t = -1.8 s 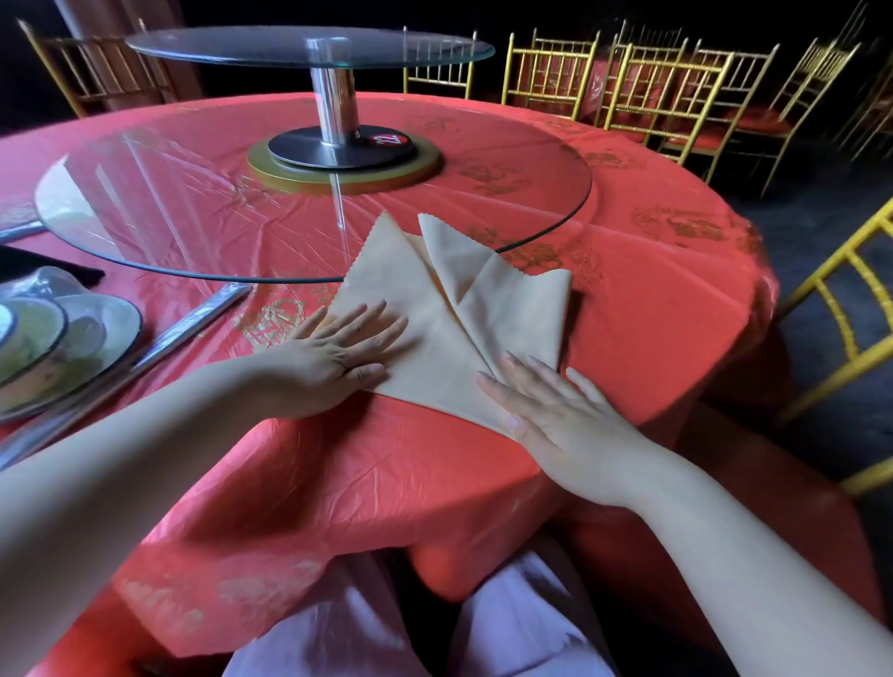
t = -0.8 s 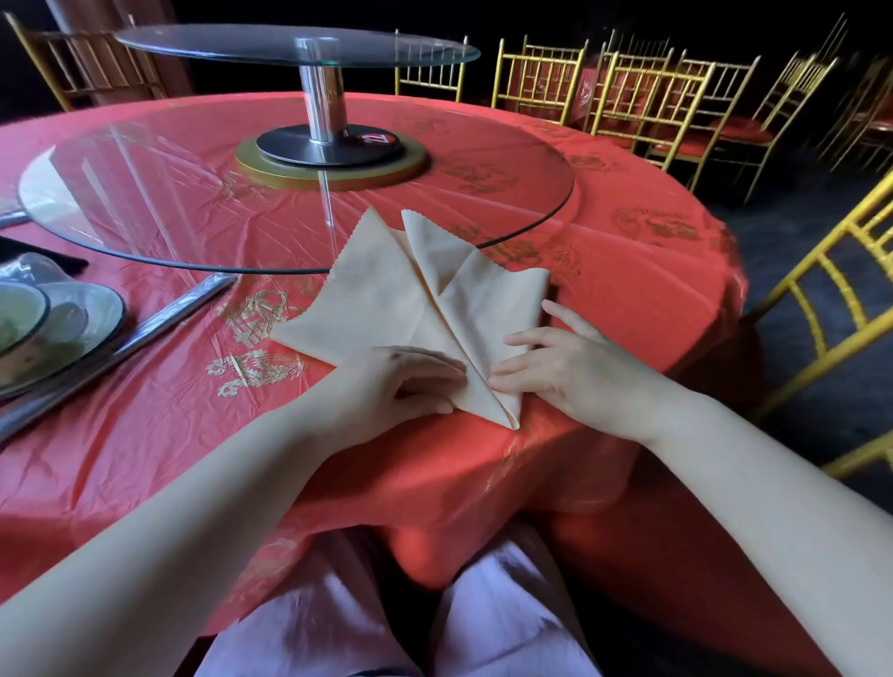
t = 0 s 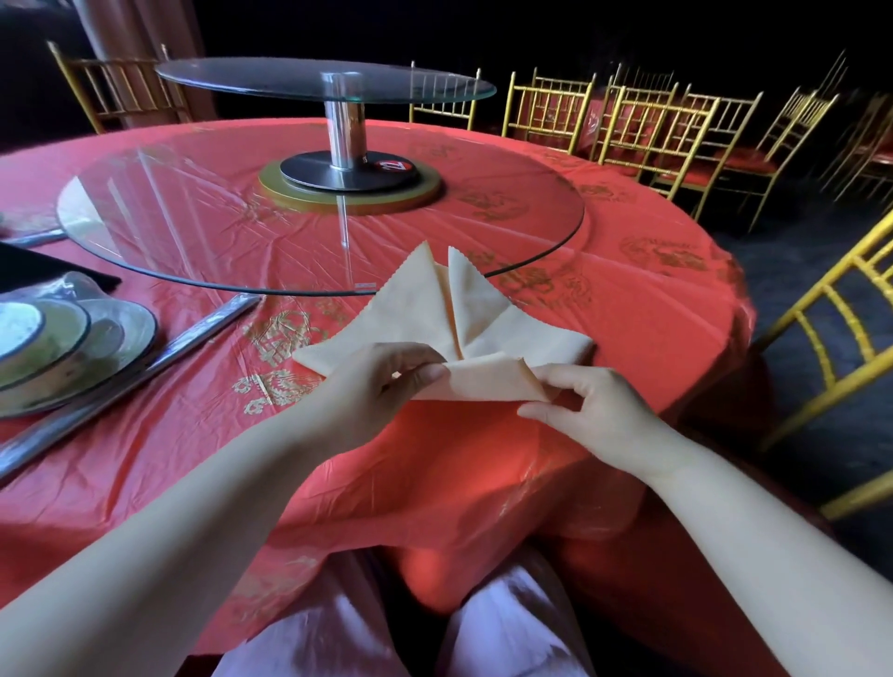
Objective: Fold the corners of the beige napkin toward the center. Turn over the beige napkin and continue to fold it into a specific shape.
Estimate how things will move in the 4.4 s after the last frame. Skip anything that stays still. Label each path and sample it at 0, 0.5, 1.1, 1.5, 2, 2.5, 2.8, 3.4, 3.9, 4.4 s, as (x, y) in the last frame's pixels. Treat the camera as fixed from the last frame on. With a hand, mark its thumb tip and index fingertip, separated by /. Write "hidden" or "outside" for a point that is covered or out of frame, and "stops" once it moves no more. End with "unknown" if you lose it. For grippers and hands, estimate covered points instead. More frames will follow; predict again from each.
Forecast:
beige cloth napkin: (449, 335) (429, 294) (421, 374) (436, 445) (434, 456) (427, 462) (426, 459) (430, 454) (425, 446) (416, 446)
left hand: (443, 364)/(447, 383) (402, 167)/(379, 211) (387, 159)/(412, 188) (397, 307)/(397, 315) (392, 314)/(393, 306) (428, 337)/(429, 302) (429, 339)/(429, 303) (430, 338)/(430, 303) (416, 322)/(420, 288) (351, 416)/(368, 351)
right hand: (517, 413)/(509, 379) (485, 226)/(465, 205) (457, 186)/(432, 176) (451, 321)/(447, 323) (475, 326)/(473, 341) (430, 336)/(429, 298) (438, 354)/(443, 318) (512, 420)/(534, 363) (429, 367)/(436, 331) (431, 368)/(436, 330)

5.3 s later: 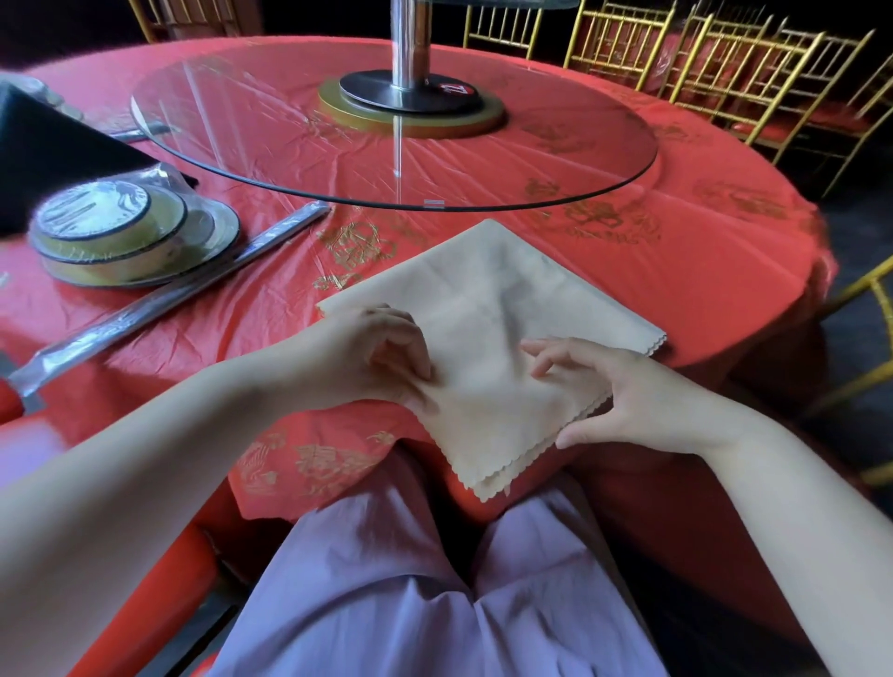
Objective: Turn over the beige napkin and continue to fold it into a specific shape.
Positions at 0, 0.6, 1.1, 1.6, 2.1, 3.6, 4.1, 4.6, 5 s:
left hand: (443, 406)/(434, 377) (440, 375)/(425, 372) (446, 305)/(427, 315) (423, 320)/(412, 292) (376, 331)/(364, 300) (451, 270)/(448, 242) (482, 295)/(456, 250) stops
right hand: (554, 449)/(532, 383) (564, 408)/(554, 386) (566, 331)/(556, 325) (546, 308)/(560, 318) (559, 276)/(566, 287) (562, 266)/(569, 269) (610, 292)/(625, 312) (610, 291)/(637, 306) (477, 293)/(458, 261)

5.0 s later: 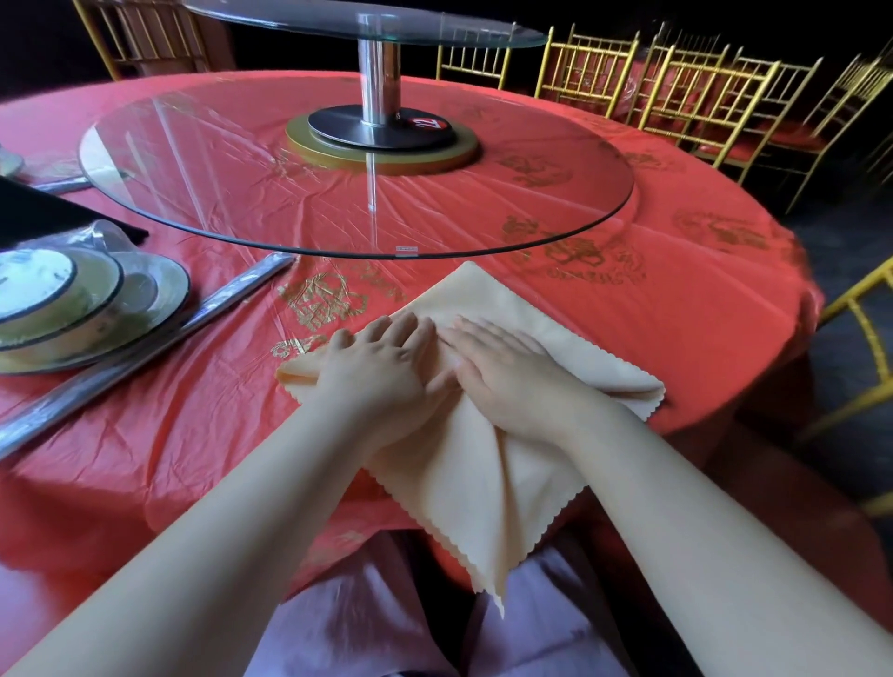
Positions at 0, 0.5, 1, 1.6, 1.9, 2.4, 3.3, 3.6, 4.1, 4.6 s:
beige cloth napkin: (467, 412) (473, 400) (471, 401) (471, 408) (463, 412) (469, 392) (469, 377) stops
left hand: (460, 360)/(432, 303) (434, 361)/(418, 305) (343, 363)/(353, 314) (413, 480)/(445, 431) (424, 521)/(441, 465) (359, 467)/(371, 398) (328, 340)/(295, 351) (319, 340)/(290, 353) (309, 337)/(284, 352) (308, 337)/(286, 351)
right hand: (457, 354)/(434, 316) (529, 371)/(506, 329) (552, 370)/(529, 326) (486, 500)/(457, 449) (485, 509)/(456, 473) (470, 353)/(468, 364) (458, 331)/(478, 308) (460, 331)/(483, 302) (498, 394)/(496, 370) (526, 371)/(504, 348)

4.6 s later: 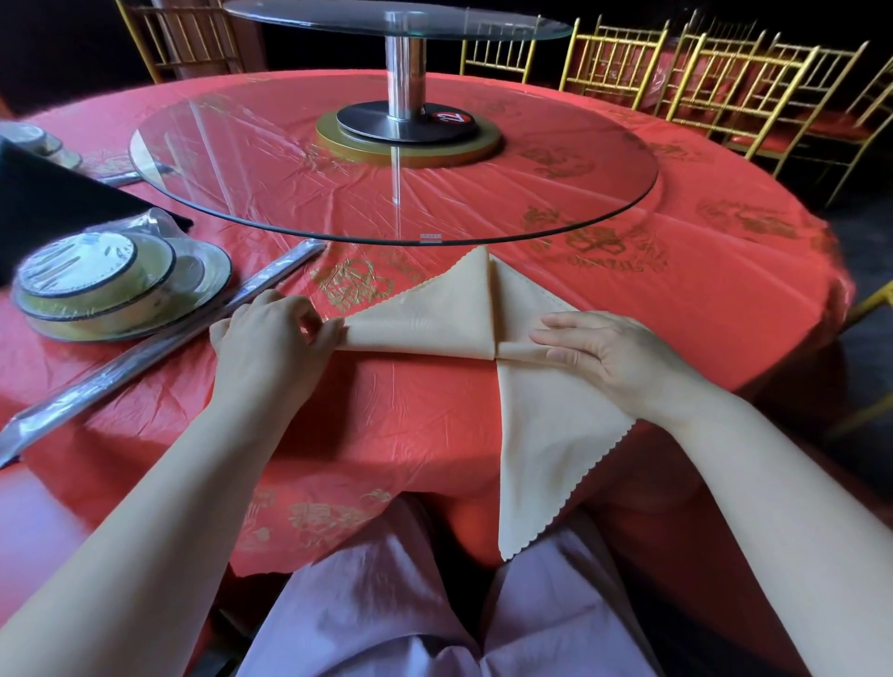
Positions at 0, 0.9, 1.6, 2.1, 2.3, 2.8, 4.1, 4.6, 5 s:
beige cloth napkin: (495, 356) (491, 355) (494, 358) (499, 357) (504, 355) (527, 352) (506, 323) (503, 320) (515, 322)
left hand: (339, 315)/(320, 329) (446, 322)/(428, 286) (463, 336)/(427, 286) (462, 338)/(427, 287) (464, 339)/(429, 290) (513, 414)/(528, 385) (490, 316)/(482, 287) (495, 313)/(467, 345) (517, 318)/(509, 253)
right hand: (545, 350)/(524, 330) (477, 310)/(451, 272) (458, 327)/(454, 280) (509, 293)/(508, 253) (590, 331)/(584, 290) (618, 335)/(612, 298) (607, 350)/(613, 339) (592, 328)/(629, 359) (601, 320)/(625, 352)

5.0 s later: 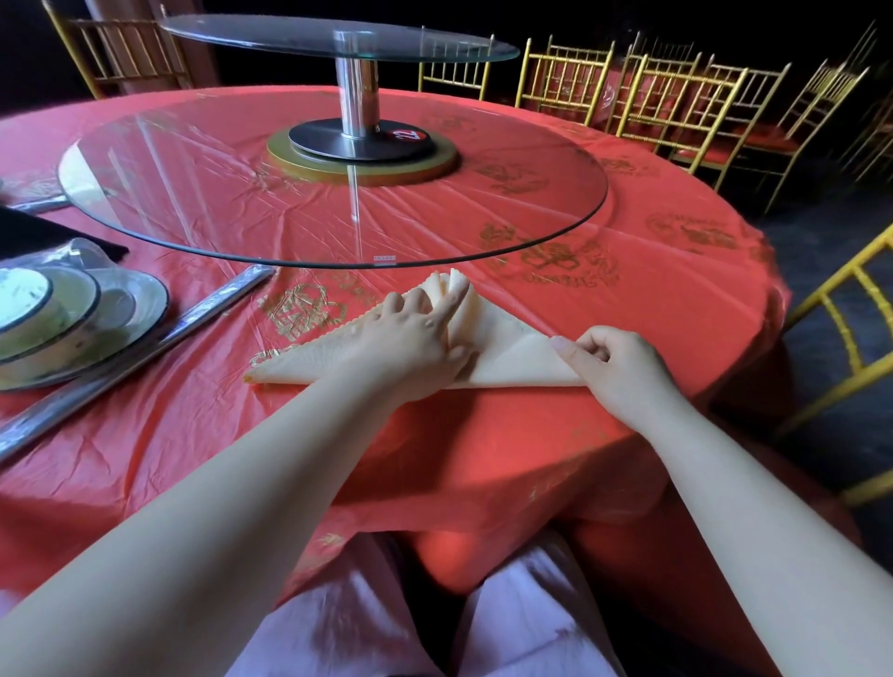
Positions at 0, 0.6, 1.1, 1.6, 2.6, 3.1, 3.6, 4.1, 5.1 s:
beige cloth napkin: (472, 343) (462, 344) (464, 342) (457, 341) (422, 345) (424, 340) (428, 340) (444, 336) (460, 342)
left hand: (473, 340)/(462, 275) (470, 331)/(464, 280) (484, 352)/(470, 297) (475, 340)/(470, 302) (403, 293)/(415, 278) (386, 353)/(372, 310) (350, 351)/(373, 290) (458, 342)/(435, 335) (459, 335)/(459, 296)
right hand: (555, 339)/(580, 370) (565, 352)/(583, 373) (551, 350)/(563, 330) (477, 359)/(468, 310) (420, 342)/(400, 306) (433, 351)/(418, 313) (433, 336)/(426, 311) (468, 333)/(454, 298) (477, 342)/(477, 291)

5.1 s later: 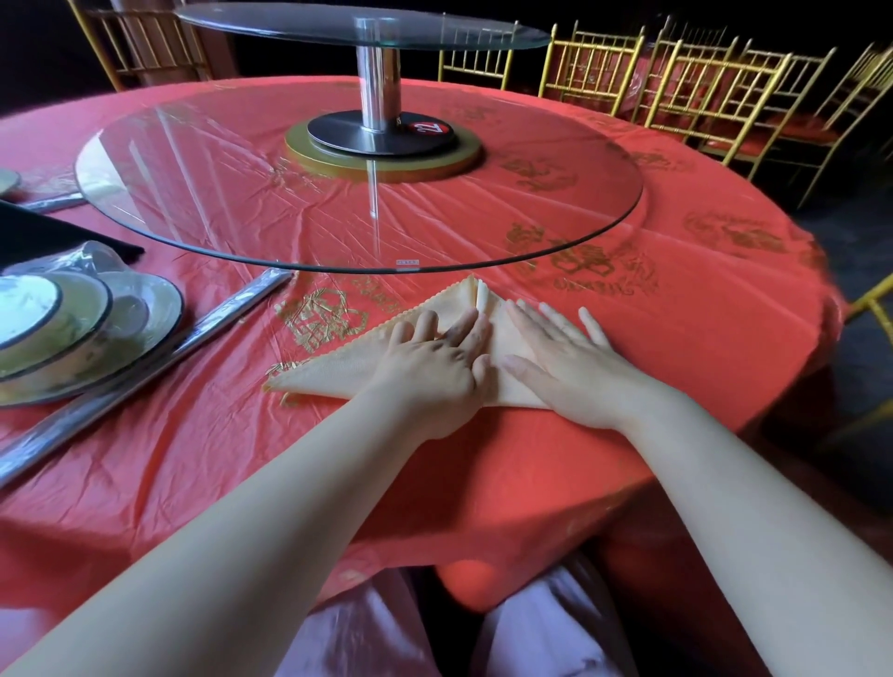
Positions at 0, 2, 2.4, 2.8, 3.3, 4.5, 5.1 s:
beige cloth napkin: (488, 356) (451, 324) (437, 328) (427, 341) (427, 350) stops
left hand: (488, 349)/(488, 305) (484, 325)/(511, 352) (448, 328)/(430, 298) (331, 290)/(318, 264) (314, 333)/(325, 316) (463, 388)/(417, 301) (468, 377)/(414, 303)
right hand: (507, 357)/(507, 300) (509, 335)/(504, 314) (497, 302)/(502, 314) (516, 301)/(493, 307) (505, 299)/(499, 305) (442, 357)/(408, 312) (448, 379)/(436, 303)

